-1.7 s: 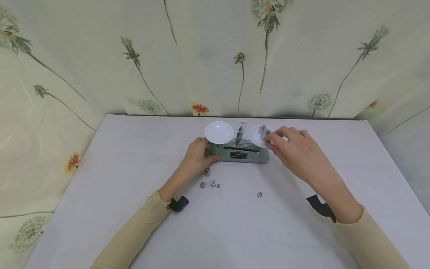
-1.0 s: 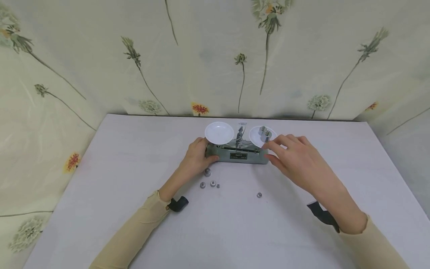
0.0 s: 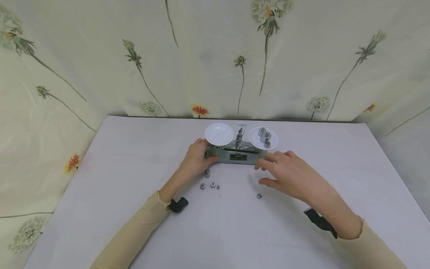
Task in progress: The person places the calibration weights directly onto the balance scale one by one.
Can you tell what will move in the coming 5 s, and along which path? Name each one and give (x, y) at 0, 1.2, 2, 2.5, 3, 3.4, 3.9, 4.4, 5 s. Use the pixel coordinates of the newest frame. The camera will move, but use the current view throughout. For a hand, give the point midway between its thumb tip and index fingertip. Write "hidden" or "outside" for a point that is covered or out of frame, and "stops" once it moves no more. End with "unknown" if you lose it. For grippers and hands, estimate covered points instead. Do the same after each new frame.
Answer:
small steel calibration weight: (259, 196) (259, 196) (256, 189) (256, 189) (257, 180) (258, 178) (260, 171) (262, 165) (266, 152)
right hand: (266, 176) (264, 192) (263, 188) (263, 188) (263, 183) (265, 181) (267, 173) (268, 167) (272, 156)

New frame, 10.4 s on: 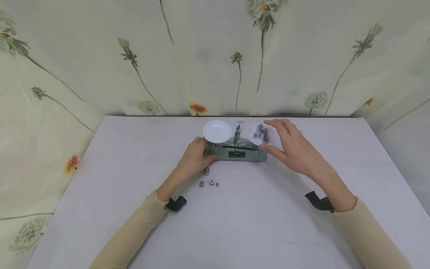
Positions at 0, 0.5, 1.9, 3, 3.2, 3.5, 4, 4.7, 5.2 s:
left hand: (223, 147) (220, 147) (213, 148) (212, 152) (214, 156) (216, 162) (219, 166) (219, 171) (218, 172)
right hand: (270, 136) (272, 140) (266, 148) stops

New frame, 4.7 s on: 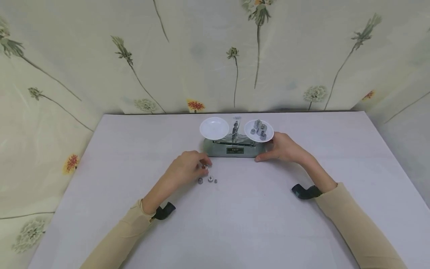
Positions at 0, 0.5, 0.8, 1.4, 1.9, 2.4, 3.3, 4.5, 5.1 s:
large steel calibration weight: (204, 167) (204, 168) (204, 166) (203, 162) (201, 156) (199, 152) (195, 137) (207, 126) (210, 125)
left hand: (218, 168) (217, 169) (217, 169) (216, 164) (214, 159) (212, 154) (208, 138) (220, 127) (224, 127)

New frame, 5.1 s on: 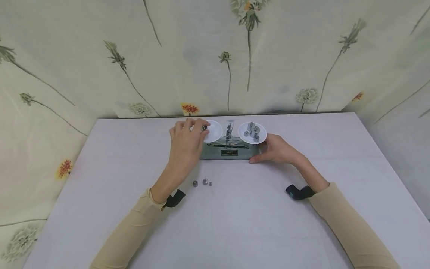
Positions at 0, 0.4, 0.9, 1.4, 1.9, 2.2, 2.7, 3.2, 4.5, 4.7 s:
left hand: (217, 129) (215, 128) (216, 129) (217, 134) (221, 141) (220, 143) (223, 148) (225, 154) (223, 167) (221, 172)

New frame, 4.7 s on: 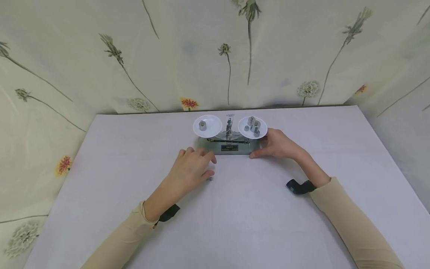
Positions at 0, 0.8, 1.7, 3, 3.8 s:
medium steel calibration weight: hidden hidden (206, 176) (210, 162) (209, 157)
left hand: (222, 167) (218, 174) (215, 177) (218, 162) (219, 158)

